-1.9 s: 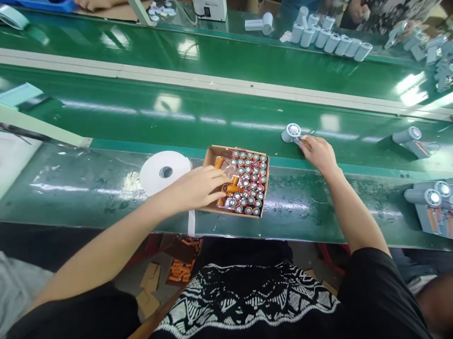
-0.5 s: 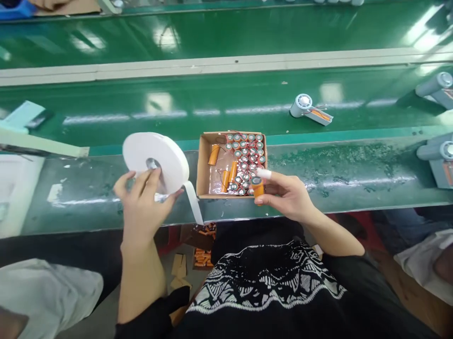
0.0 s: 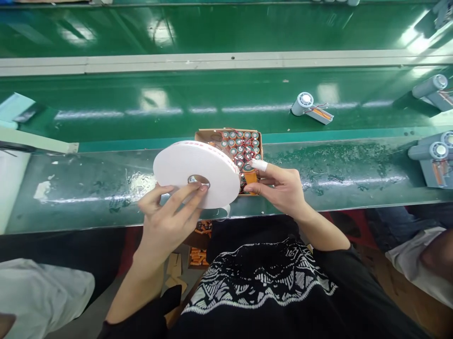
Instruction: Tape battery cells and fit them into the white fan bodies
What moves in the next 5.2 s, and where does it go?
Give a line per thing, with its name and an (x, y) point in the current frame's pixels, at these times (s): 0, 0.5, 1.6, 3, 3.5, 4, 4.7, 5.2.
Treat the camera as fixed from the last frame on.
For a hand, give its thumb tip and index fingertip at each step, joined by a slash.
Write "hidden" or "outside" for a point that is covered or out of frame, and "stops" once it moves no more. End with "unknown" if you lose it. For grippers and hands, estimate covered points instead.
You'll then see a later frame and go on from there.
white tape roll: (197, 176) (203, 177) (153, 175) (139, 179) stops
white fan body: (14, 111) (14, 111) (14, 111) (14, 111) (242, 104) (251, 107) (259, 114) (264, 119)
orange battery cell: (250, 175) (252, 173) (302, 120) (294, 127) (293, 118) (239, 67) hidden hidden
left hand: (195, 200)/(209, 185) (209, 199)/(218, 184) (169, 187)/(153, 174) unknown
right hand: (241, 189)/(242, 165) (248, 185)/(245, 157) (298, 139)/(309, 123) (292, 146)/(300, 134) (298, 140)/(307, 129) (264, 117)/(260, 104) (258, 122)/(262, 116) (269, 113)/(272, 114)

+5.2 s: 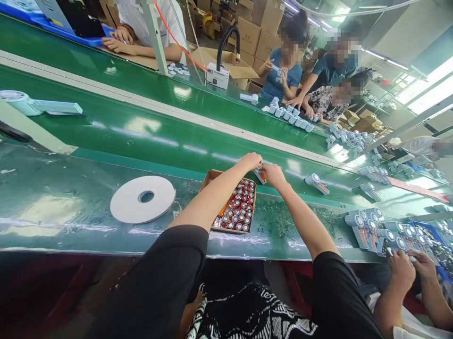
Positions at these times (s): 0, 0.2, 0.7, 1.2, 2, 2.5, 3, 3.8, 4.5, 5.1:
white tape roll: (144, 198) (144, 198) (144, 198) (150, 180) (153, 202) (175, 204) (191, 203) (189, 204) (197, 197) (143, 199)
white fan body: (259, 173) (258, 173) (291, 174) stops
orange battery cell: hidden hidden hidden hidden hidden (232, 187) (232, 190) (226, 192) (252, 188) (311, 176)
left hand: (262, 167)/(258, 163) (265, 167)/(261, 163) (188, 187)/(193, 178) (159, 208)/(153, 190) (182, 221)/(167, 204) (181, 228)/(178, 208) (188, 224)/(198, 207) (184, 223)/(197, 205) (204, 222)/(209, 203) (160, 227)/(150, 203)
right hand: (260, 170)/(261, 171) (256, 172)/(259, 173) (277, 179)/(274, 175) (232, 188)/(229, 181) (206, 216)/(204, 218) (229, 195)/(230, 182) (236, 195)/(234, 190) (229, 198)/(226, 193) (247, 190)/(251, 176) (312, 177)/(321, 173)

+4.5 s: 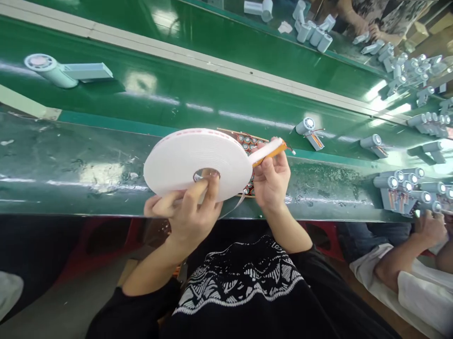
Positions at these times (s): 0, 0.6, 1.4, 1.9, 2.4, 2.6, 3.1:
white tape roll: (198, 169) (143, 171) (141, 164) stops
white fan body: (64, 72) (64, 72) (218, 108) (256, 117) (261, 120) (265, 121) (265, 122)
orange battery cell: (270, 153) (352, 133) (320, 168) (318, 166) (281, 113) (278, 115) (276, 125)
left hand: (216, 191)/(217, 174) (176, 195)/(157, 173) unknown
right hand: (263, 157)/(267, 137) (354, 135)/(372, 128) (321, 166)/(323, 162) (319, 166)/(323, 162) (275, 120)/(281, 107) (272, 121)/(275, 110) (272, 132)/(272, 125)

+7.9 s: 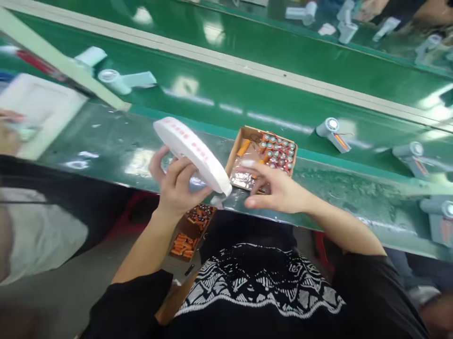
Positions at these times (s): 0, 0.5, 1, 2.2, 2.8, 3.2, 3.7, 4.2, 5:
white tape roll: (192, 155) (175, 155) hidden (227, 157) (176, 161) stops
white fan body: (126, 81) (126, 81) (126, 81) (126, 81) (126, 81) (161, 81) (259, 97) (292, 117) (299, 112)
orange battery cell: (243, 148) (243, 148) (241, 151) (298, 141) (361, 147) (367, 187) (365, 160) (307, 107) (326, 113)
left hand: (204, 184)/(193, 162) (201, 169)/(177, 153) unknown
right hand: (240, 203)/(236, 172) (238, 180)/(239, 178) (247, 157)/(247, 154) (277, 148)/(284, 127) (349, 154)/(397, 137) (353, 192)/(375, 187) (348, 167)/(359, 158) (289, 121)/(288, 112) (286, 127)/(285, 126)

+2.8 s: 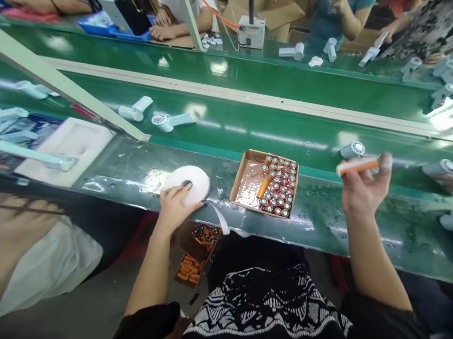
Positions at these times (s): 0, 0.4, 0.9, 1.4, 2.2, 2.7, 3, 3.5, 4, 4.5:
white tape roll: (187, 186) (188, 187) (188, 187) (188, 187) (188, 187) (193, 180) (215, 166) (228, 172) (228, 170) (233, 169)
white fan body: (172, 121) (178, 121) (257, 126) (288, 141) (294, 138) (330, 146) stops
orange battery cell: (359, 167) (376, 204) (366, 179) (304, 132) (318, 141) (337, 153) stops
left hand: (200, 201)/(191, 188) (180, 129)/(180, 127) (242, 131)/(243, 133) (276, 138)/(275, 138) (252, 152)/(253, 148) (195, 200)/(194, 184) (222, 189)/(214, 169) (218, 192)/(233, 177) (223, 187)/(235, 173) (223, 187)/(239, 174)
right hand: (349, 172)/(394, 154) (362, 209)/(385, 202) (352, 184)/(362, 174) (290, 141)/(288, 134) (287, 147)/(286, 145) (270, 164)/(271, 157) (260, 171)/(258, 169) (276, 180)/(269, 160) (273, 171)/(266, 153) (267, 178)/(270, 180)

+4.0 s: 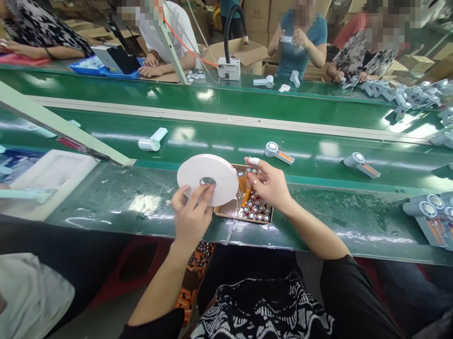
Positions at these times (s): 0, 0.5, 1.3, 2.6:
white tape roll: (207, 181) (212, 180) (217, 172) (180, 209)
white fan body: (152, 140) (152, 140) (152, 140) (239, 149)
orange battery cell: (244, 179) (248, 181) (254, 149) (330, 156)
left hand: (205, 198)/(213, 183) (205, 197)/(218, 183) (241, 186)/(229, 171) (229, 157)/(235, 152)
right hand: (247, 178)/(240, 163) (244, 185)/(247, 187) (249, 149)/(255, 142) (317, 146)/(324, 146)

